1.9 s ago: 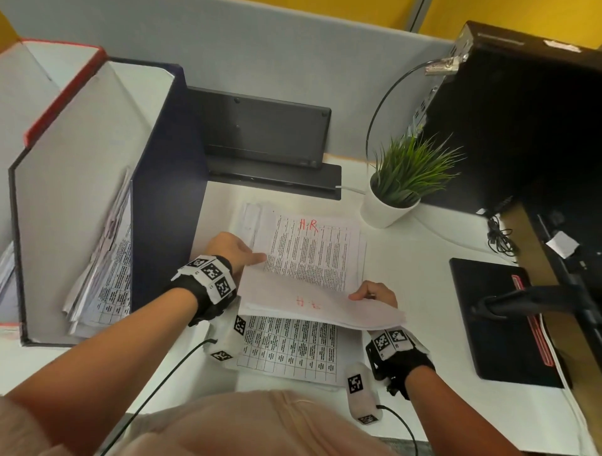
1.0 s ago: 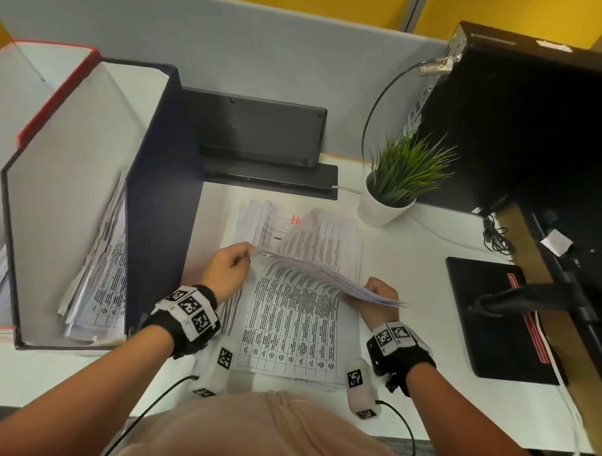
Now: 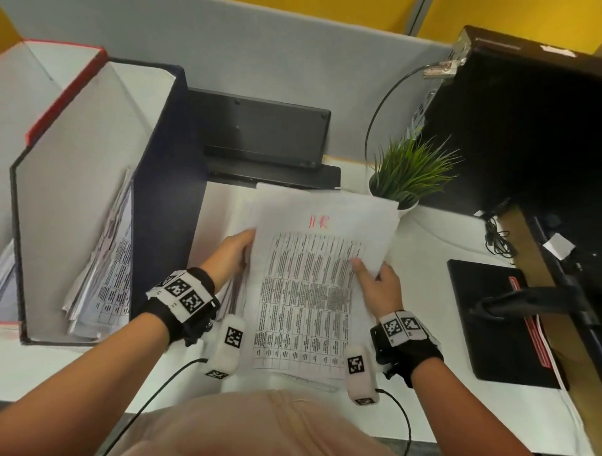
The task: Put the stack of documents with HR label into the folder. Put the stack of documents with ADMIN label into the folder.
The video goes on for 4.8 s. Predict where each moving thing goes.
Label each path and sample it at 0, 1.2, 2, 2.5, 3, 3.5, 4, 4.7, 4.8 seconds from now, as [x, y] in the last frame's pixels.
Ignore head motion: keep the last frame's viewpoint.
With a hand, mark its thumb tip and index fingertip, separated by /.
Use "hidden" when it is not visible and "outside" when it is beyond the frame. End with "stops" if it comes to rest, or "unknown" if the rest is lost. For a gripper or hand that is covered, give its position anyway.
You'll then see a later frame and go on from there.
stack of documents labeled HR: [310, 282] [303, 214] outside outside [5, 285] stops
left hand: [262, 229]/[278, 240] [280, 225]/[274, 212] outside [6, 216]/outside [2, 195]/[1, 173] [239, 177]/[253, 171] [265, 260]/[247, 260] [252, 246]/[256, 251] [252, 245]/[257, 232]
right hand: [355, 258]/[357, 260] [333, 240]/[343, 220] [333, 271]/[345, 256] [328, 310]/[350, 278] [329, 308]/[356, 271] [326, 301]/[356, 270] [315, 309]/[334, 269] [334, 286]/[355, 261] [334, 284]/[353, 261]

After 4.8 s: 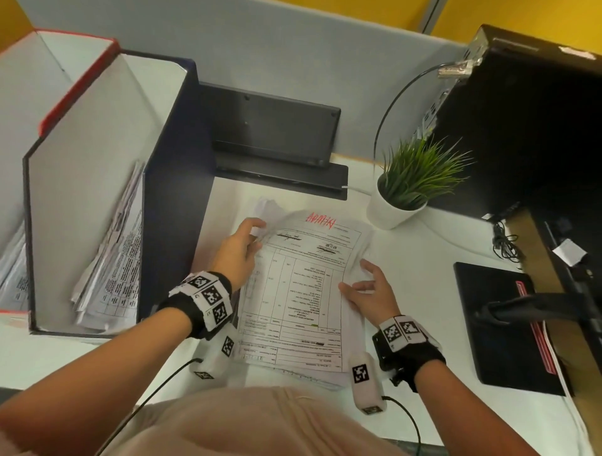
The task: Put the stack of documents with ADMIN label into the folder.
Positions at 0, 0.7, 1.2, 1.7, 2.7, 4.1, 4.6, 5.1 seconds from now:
stack of documents labeled ADMIN: [301, 293] [305, 302] [306, 312] [305, 306] [308, 308] [306, 304] stops
left hand: [259, 242]/[264, 229] [256, 250]/[267, 253] [264, 250]/[249, 253] [266, 242]/[268, 237] [264, 247]/[255, 253] [264, 251]/[257, 251] [257, 242]/[271, 240] [258, 248]/[271, 250]
right hand: [340, 283]/[359, 261] [340, 285]/[360, 263] [354, 298]/[359, 300] [358, 294]/[362, 292] [361, 295]/[365, 292] [345, 291]/[355, 295] [346, 288]/[362, 290] [344, 290]/[354, 284]

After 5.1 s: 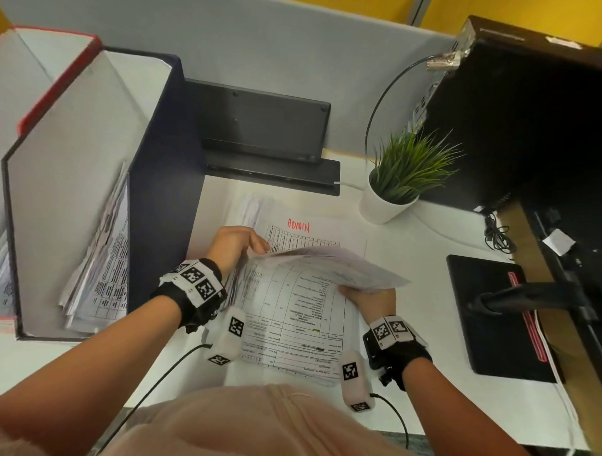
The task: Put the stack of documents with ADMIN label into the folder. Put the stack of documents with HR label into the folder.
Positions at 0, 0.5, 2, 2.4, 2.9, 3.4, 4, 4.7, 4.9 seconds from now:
stack of documents labeled ADMIN: [301, 299] [304, 305] [330, 195] [322, 213] [288, 156] [56, 163] [110, 235] [100, 254] [100, 254]
left hand: [250, 246]/[263, 248] [265, 248]/[253, 251] [278, 206]/[273, 181] [279, 216]/[276, 205] [236, 166]/[230, 157] [21, 161]/outside [108, 229]/[102, 224] [236, 160]/[247, 155] [256, 237]/[255, 229]
right hand: [338, 286]/[348, 279] [350, 288]/[348, 288] [372, 206]/[387, 192] [350, 222]/[367, 213] [330, 208]/[349, 189] [331, 276]/[349, 258] [330, 296]/[358, 267] [326, 295]/[355, 266] [324, 295]/[353, 267]

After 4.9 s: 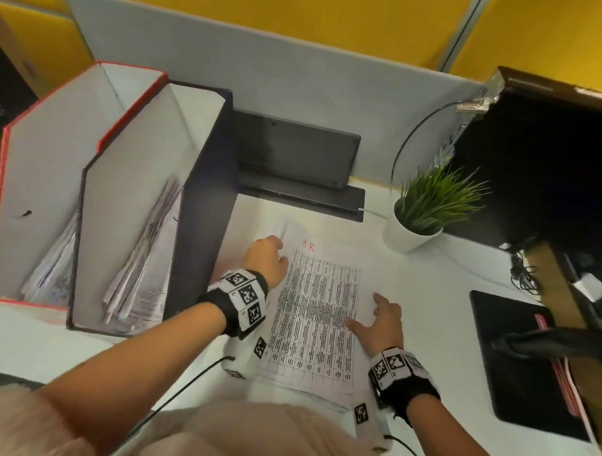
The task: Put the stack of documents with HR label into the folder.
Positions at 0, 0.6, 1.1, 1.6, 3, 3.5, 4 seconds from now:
stack of documents labeled HR: [312, 315] [318, 310] [320, 315] [321, 316] [323, 316] [324, 312] [324, 317]
left hand: [284, 255]/[283, 247] [281, 261]/[279, 273] [272, 260]/[288, 266] [288, 262]/[275, 271] [285, 265]/[278, 273] [274, 267]/[284, 269] [293, 266]/[274, 272]
right hand: [343, 319]/[374, 294] [343, 321]/[360, 286] [359, 301]/[366, 298] [359, 305]/[368, 304] [357, 315]/[374, 319] [361, 309]/[382, 288] [360, 315]/[372, 318]

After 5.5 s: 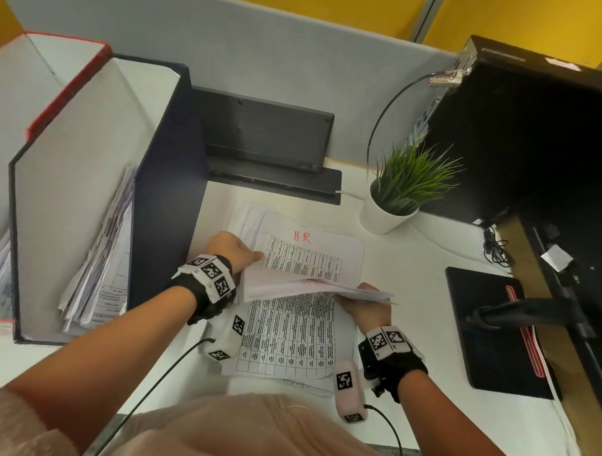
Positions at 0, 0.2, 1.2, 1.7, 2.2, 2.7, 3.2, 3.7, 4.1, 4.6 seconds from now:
stack of documents labeled HR: [296, 308] [296, 308] [297, 303] [313, 277] [331, 239] [317, 222] [93, 123] outside [8, 218] [1, 277]
left hand: [263, 253]/[251, 259] [264, 259]/[253, 261] [259, 252]/[262, 252] [289, 266]/[279, 245] [275, 236]/[282, 227] [275, 229]/[273, 232] [61, 132]/[52, 129] outside [27, 228]/[7, 210] outside
right hand: [335, 294]/[350, 300] [334, 295]/[352, 301] [341, 284]/[350, 286] [356, 257]/[357, 252] [354, 244]/[365, 227] [336, 239]/[348, 225] [315, 256]/[329, 227] [319, 302]/[344, 276] [321, 312]/[345, 279] [321, 311]/[342, 279]

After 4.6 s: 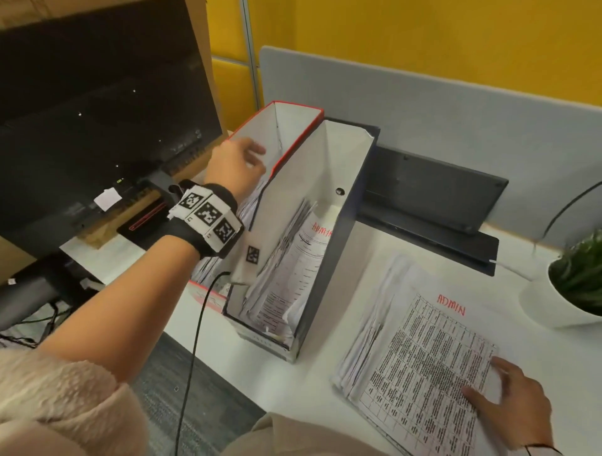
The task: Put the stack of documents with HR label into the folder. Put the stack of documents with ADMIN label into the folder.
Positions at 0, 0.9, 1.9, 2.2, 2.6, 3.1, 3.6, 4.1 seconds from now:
stack of documents labeled ADMIN: [431, 371] [431, 371] [443, 385] [445, 385] [442, 385] [451, 384] [451, 391] [449, 384]
left hand: [262, 162]/[265, 150] [402, 321]/[385, 319] [383, 292]/[391, 301] [386, 302]/[385, 306] [393, 297]/[406, 293] [397, 295]/[412, 301] [407, 316]/[400, 315] [406, 300]/[415, 297]
right hand: [459, 393]/[490, 365] [455, 389]/[481, 358] [502, 402]/[508, 395] [507, 410]/[509, 399] [492, 398]/[516, 409] [492, 390]/[504, 390] [505, 403]/[518, 409] [513, 395]/[520, 399]

